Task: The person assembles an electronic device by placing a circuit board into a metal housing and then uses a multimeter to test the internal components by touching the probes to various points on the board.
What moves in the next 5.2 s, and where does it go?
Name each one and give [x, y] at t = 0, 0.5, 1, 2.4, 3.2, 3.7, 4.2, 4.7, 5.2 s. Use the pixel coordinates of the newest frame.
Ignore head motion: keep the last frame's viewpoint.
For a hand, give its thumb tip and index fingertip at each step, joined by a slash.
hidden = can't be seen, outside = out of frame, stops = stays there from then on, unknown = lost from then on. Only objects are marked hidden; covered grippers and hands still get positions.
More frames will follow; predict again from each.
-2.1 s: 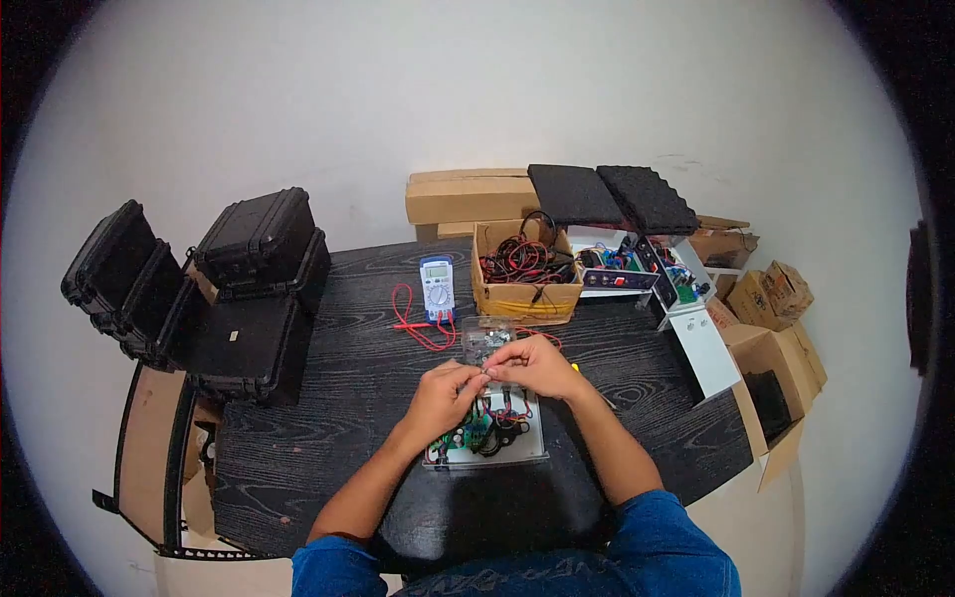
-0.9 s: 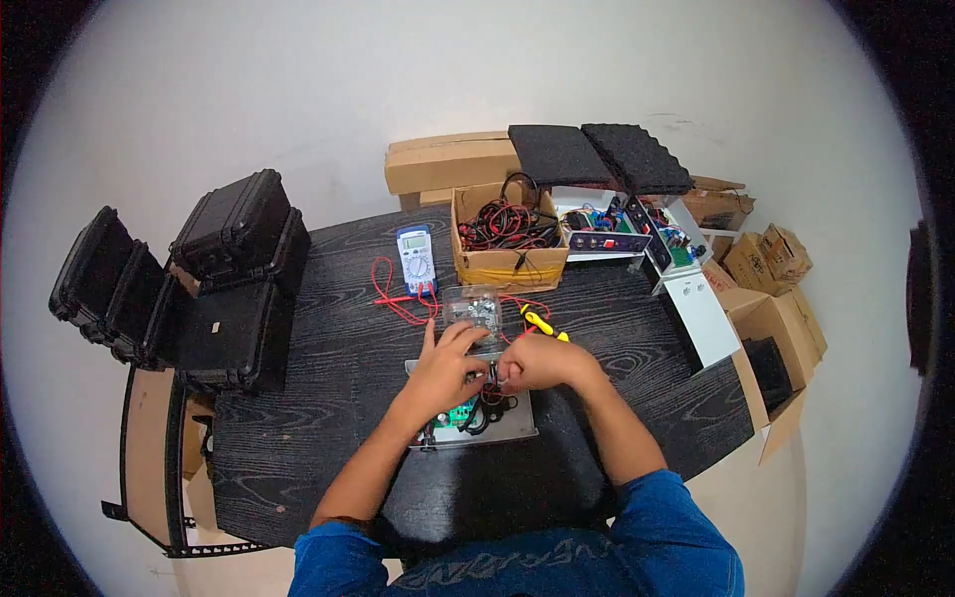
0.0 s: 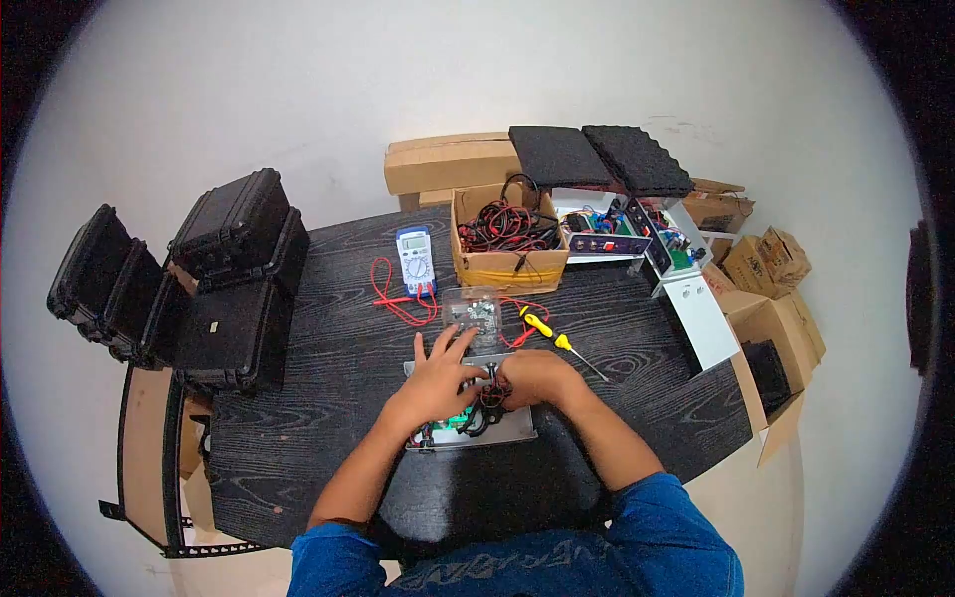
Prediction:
metal housing with circuit board: [476, 404] [476, 404] [477, 402] [459, 373] stops
left hand: [475, 398]/[480, 380] [480, 451]/[487, 388] [478, 456]/[487, 388] [464, 441]/[459, 353] [463, 427]/[481, 364] stops
right hand: [509, 406]/[512, 390] [512, 409]/[513, 392] [509, 404]/[509, 391] [483, 356]/[484, 351] [482, 359]/[483, 352] [495, 298]/[494, 295] [478, 298]/[482, 299] [492, 294]/[495, 291] [480, 306]/[484, 303]

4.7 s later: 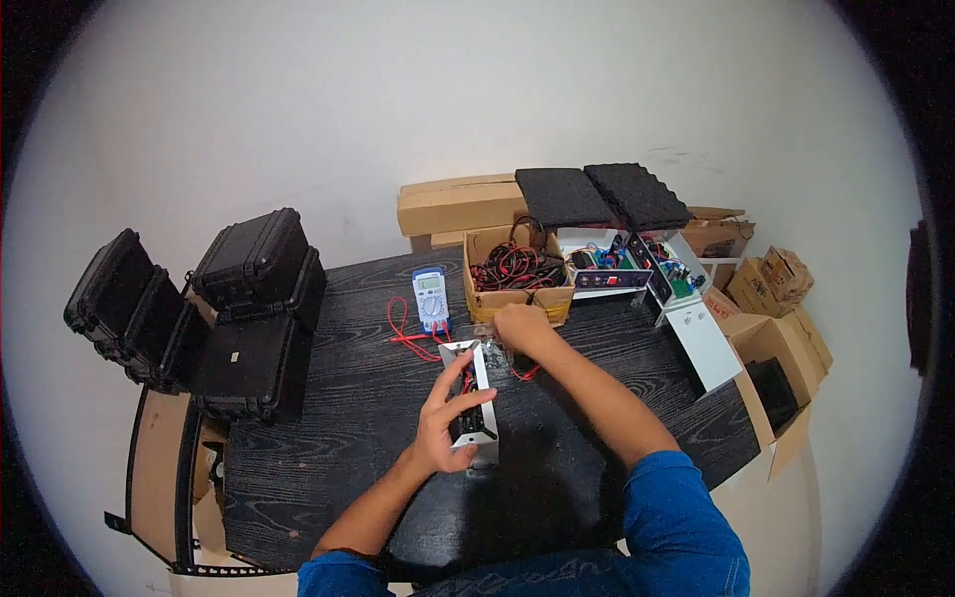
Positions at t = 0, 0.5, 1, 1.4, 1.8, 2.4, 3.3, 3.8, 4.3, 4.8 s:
right hand: [503, 330]/[506, 327] [492, 341]/[495, 339] [487, 343]/[490, 342] [494, 354]/[495, 349] [494, 356]/[494, 349] [492, 368]/[502, 361] [495, 385]/[502, 371] [496, 390]/[492, 380] stops

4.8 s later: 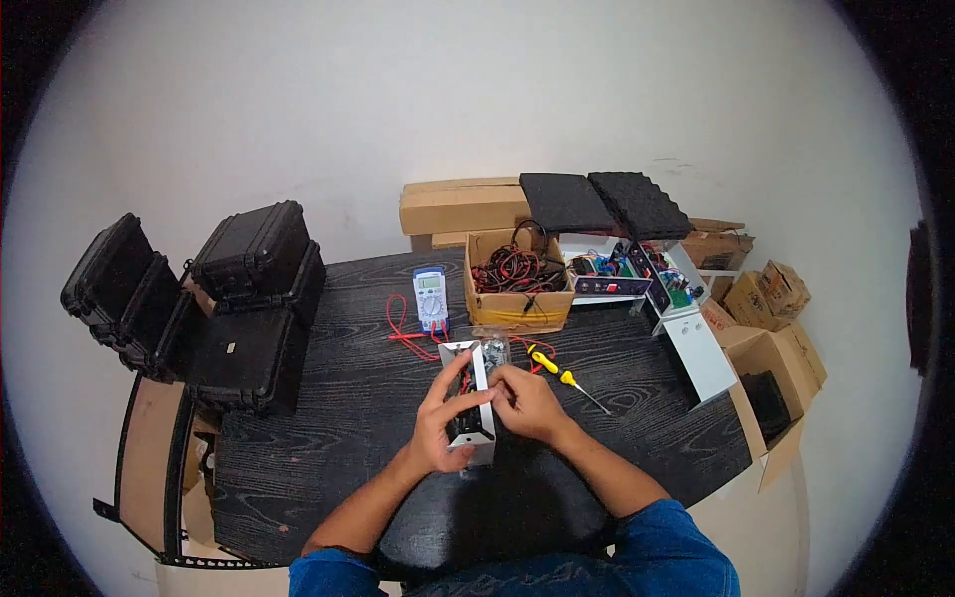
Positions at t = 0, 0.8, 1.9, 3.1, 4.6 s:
metal housing with circuit board: [470, 403] [469, 403] [481, 403] [485, 425] [486, 429]
yellow and black screwdriver: [566, 378] [566, 378] [566, 378] [555, 363] [505, 380]
left hand: [477, 450]/[489, 390] [477, 449]/[489, 390] [484, 449]/[490, 375] [489, 467]/[485, 380] [496, 471]/[486, 384]
right hand: [493, 394]/[494, 388] [495, 400]/[494, 388] [498, 390]/[502, 384] [556, 367]/[558, 346] [504, 391]/[506, 349]

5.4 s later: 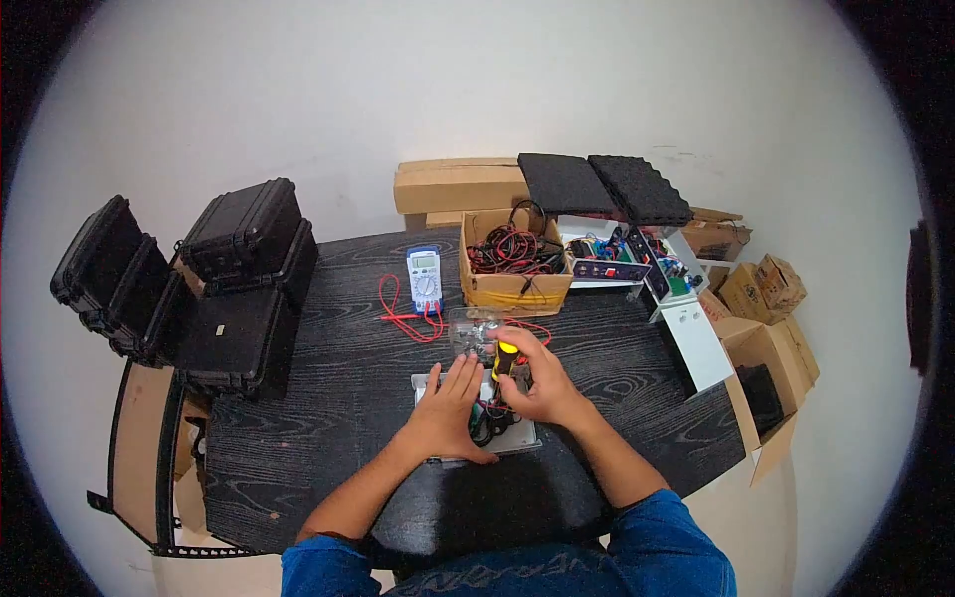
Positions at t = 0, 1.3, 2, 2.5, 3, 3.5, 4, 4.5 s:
metal housing with circuit board: [479, 413] [479, 414] [479, 414] [480, 414] [480, 414] [480, 414] [480, 414] [464, 432]
yellow and black screwdriver: [501, 369] [503, 365] [505, 365] [503, 362] [553, 330] [562, 344] [581, 360] [581, 360]
right hand: [498, 375]/[497, 332] [501, 376]/[502, 328] [503, 371]/[499, 329] [497, 376]/[503, 326] [552, 322]/[571, 281] [563, 344]/[562, 331] [518, 366]/[520, 354] [510, 471]/[491, 427]

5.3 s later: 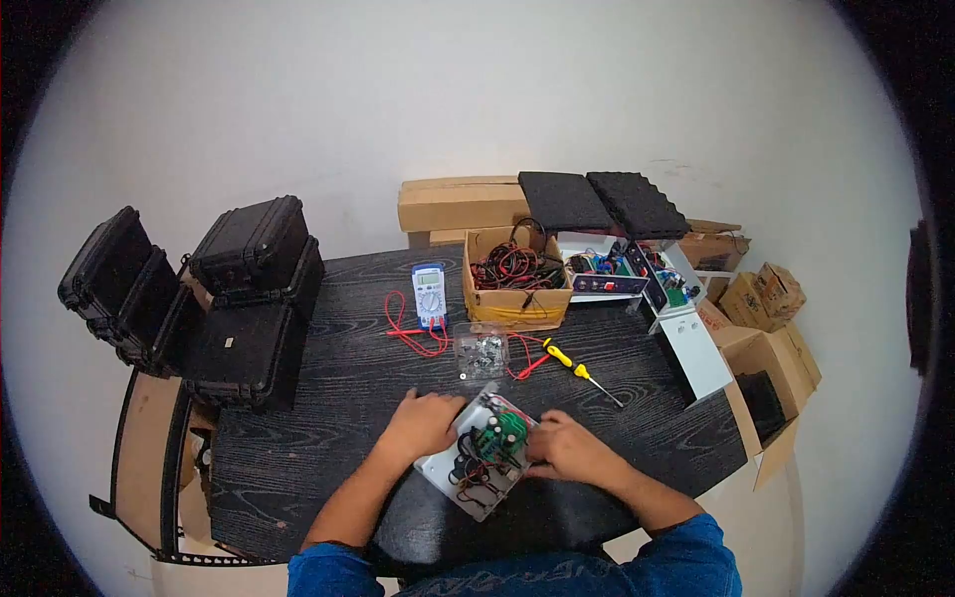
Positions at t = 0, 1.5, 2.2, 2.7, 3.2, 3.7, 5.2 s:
metal housing with circuit board: [480, 452] [489, 427] stops
red multimeter probe: [404, 331] [404, 331] [404, 331] [417, 330] [401, 326] [400, 360] [474, 399]
red multimeter probe: [533, 366] [529, 370] [527, 370] [527, 369] [567, 357] [557, 373] [546, 387]
left hand: [452, 433]/[458, 406] [426, 306]/[435, 293] [430, 308]/[432, 293] [408, 326]/[403, 310] [391, 330]/[388, 323] [390, 341]/[402, 337] [485, 408]/[483, 404]
right hand: [529, 473]/[532, 460] [539, 372]/[538, 361] [537, 375]/[534, 360] [536, 372]/[537, 364] [566, 358]/[565, 353] [555, 370]/[549, 356] [534, 395]/[539, 386]

